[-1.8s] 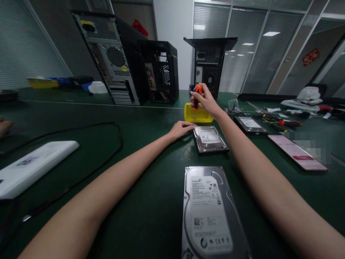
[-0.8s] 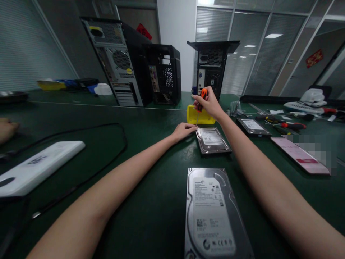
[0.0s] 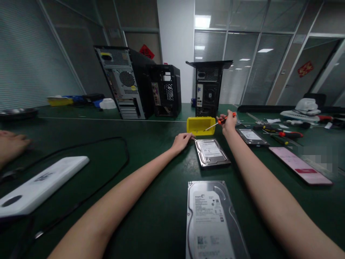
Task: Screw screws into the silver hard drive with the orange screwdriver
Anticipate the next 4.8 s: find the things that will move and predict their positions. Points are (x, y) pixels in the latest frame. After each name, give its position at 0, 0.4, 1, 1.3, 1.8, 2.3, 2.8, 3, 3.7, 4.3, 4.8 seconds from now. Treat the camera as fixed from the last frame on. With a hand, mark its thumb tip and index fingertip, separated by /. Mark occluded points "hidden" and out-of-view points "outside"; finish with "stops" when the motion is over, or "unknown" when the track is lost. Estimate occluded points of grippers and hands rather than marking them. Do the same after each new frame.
orange and black screwdriver: (219, 122) (223, 132) (229, 132) (229, 132) (228, 133) (228, 134) (229, 134) (229, 134) (234, 135) stops
left hand: (192, 134)/(195, 137) (198, 128)/(201, 126) (198, 131)/(200, 129) (199, 130)/(201, 129) (201, 129)/(203, 125) (215, 137)/(219, 133) (214, 137)/(217, 133) (215, 137)/(218, 134) (223, 142)/(222, 140) (223, 144)/(223, 140) (221, 140)/(220, 140)
right hand: (229, 110)/(230, 113) (229, 125)/(225, 126) (230, 128)/(231, 130) (230, 127)/(231, 130) (230, 128)/(231, 130) (231, 129)/(232, 131) (231, 129)/(232, 131) (231, 129)/(232, 131) (234, 130)/(235, 132) stops

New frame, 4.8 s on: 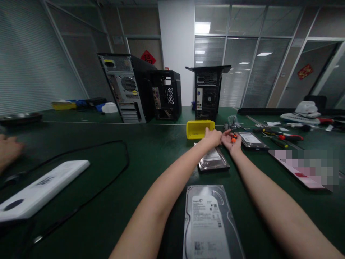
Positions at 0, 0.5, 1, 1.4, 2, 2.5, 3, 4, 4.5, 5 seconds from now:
orange and black screwdriver: (233, 138) (233, 138) (233, 138) (233, 139) (233, 138) (233, 138) (233, 139) (227, 125) (222, 119) (219, 121)
left hand: (221, 144)/(220, 144) (221, 144)/(221, 145) (215, 141)/(215, 141) stops
right hand: (234, 133)/(234, 135) (235, 133)/(234, 135) (234, 133)/(234, 135) (234, 133)/(234, 135) (234, 133)/(234, 135) (234, 133)/(234, 135) (234, 133)/(234, 135) (236, 114)/(236, 117) (222, 107)/(225, 101) (218, 110)/(221, 106)

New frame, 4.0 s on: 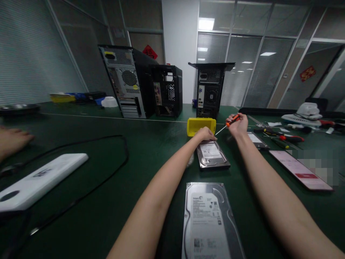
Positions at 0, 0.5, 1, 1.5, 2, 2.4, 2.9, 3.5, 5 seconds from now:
orange and black screwdriver: (229, 124) (224, 117) (221, 119) stops
right hand: (237, 113)/(238, 115) (225, 104)/(228, 99) (220, 108)/(223, 104) (218, 108)/(221, 104) (214, 112)/(220, 106) stops

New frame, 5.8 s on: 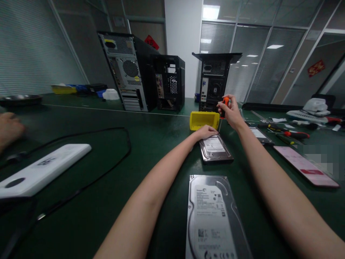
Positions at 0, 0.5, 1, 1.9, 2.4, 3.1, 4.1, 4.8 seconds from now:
right hand: (219, 104)/(224, 99) (222, 99)/(223, 96) (222, 101)/(225, 99) (223, 98)/(222, 98) (219, 101)/(221, 97) (224, 96)/(221, 98) (220, 98)/(222, 99) (226, 95)/(223, 99)

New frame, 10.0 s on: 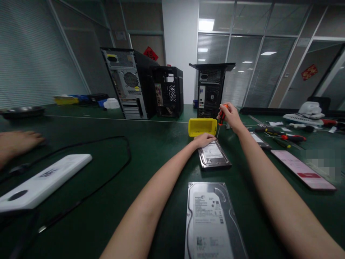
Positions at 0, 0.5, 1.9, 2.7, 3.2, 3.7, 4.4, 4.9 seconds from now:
left hand: (215, 139)/(216, 140) (215, 138)/(217, 138) (205, 116)/(211, 128) (202, 133)/(198, 134) (201, 134)/(199, 136) stops
right hand: (220, 105)/(221, 109) (220, 105)/(221, 107) (220, 102)/(218, 103) (220, 102)/(219, 104) (219, 103)/(219, 104) (220, 101)/(221, 105) (219, 101)/(219, 102) (219, 102)/(218, 104)

